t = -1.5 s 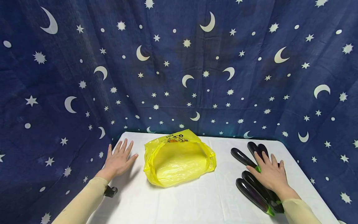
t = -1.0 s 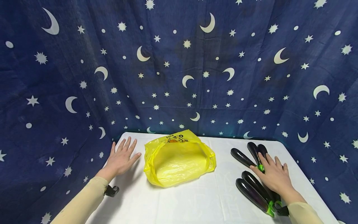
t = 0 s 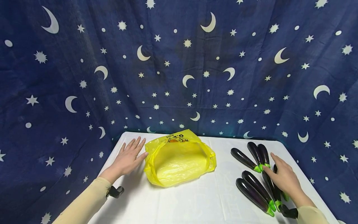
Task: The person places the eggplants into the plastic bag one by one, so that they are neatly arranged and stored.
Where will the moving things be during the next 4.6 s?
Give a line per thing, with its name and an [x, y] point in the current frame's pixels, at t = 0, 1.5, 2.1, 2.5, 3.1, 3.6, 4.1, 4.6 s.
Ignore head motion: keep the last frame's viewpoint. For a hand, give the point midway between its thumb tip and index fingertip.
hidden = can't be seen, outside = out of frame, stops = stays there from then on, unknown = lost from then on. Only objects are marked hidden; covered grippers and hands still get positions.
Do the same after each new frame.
left hand: [146, 147] [158, 146] [163, 146] [165, 145] [166, 145] [162, 148] stops
right hand: [271, 160] [289, 173] [288, 177] [286, 179] stops

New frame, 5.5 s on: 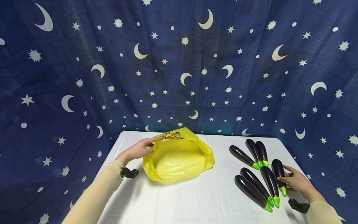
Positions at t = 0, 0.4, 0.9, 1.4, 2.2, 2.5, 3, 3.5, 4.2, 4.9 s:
purple eggplant with green stem: [280, 175] [284, 169] [273, 156] [258, 154] [231, 152] [219, 154] [197, 159] [183, 160] [165, 160] [160, 163]
right hand: [284, 174] [289, 168] [279, 156] [265, 155] [237, 151] [224, 153] [203, 157] [188, 158] [167, 157] [161, 159]

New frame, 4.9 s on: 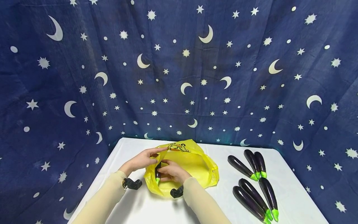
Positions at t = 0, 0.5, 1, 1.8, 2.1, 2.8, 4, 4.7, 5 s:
right hand: [160, 167] [158, 169] [163, 169] [174, 172] [178, 173] [199, 170] [246, 171] [264, 175] [267, 178]

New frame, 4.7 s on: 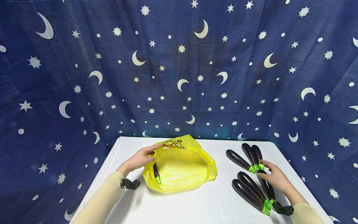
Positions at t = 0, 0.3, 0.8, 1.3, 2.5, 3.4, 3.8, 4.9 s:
purple eggplant with green stem: [266, 188] [266, 188] [266, 188] [266, 188] [266, 188] [267, 187] [266, 188] [270, 181]
right hand: [261, 168] [264, 170] [267, 174] [270, 179] [272, 184] [271, 184] [271, 184] [276, 178]

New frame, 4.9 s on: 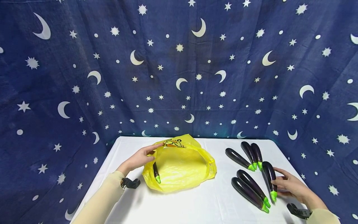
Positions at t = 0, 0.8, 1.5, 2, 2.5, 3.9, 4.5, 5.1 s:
purple eggplant with green stem: [270, 179] [258, 162] [237, 160] [226, 160] [214, 162] [183, 169] [175, 165] [167, 164]
right hand: [276, 176] [264, 163] [242, 158] [230, 157] [218, 159] [186, 166] [177, 162] [169, 160]

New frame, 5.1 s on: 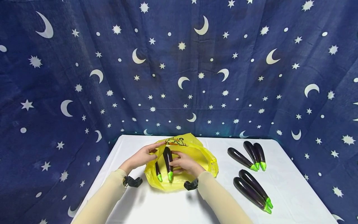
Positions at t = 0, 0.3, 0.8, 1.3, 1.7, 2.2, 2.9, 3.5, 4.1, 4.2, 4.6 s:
purple eggplant with green stem: [169, 163] [166, 163] [163, 166] stops
right hand: [171, 159] [167, 158] [164, 159] [164, 161] [164, 161] [167, 162] [170, 162] [174, 166] [184, 169] [187, 169] [198, 166]

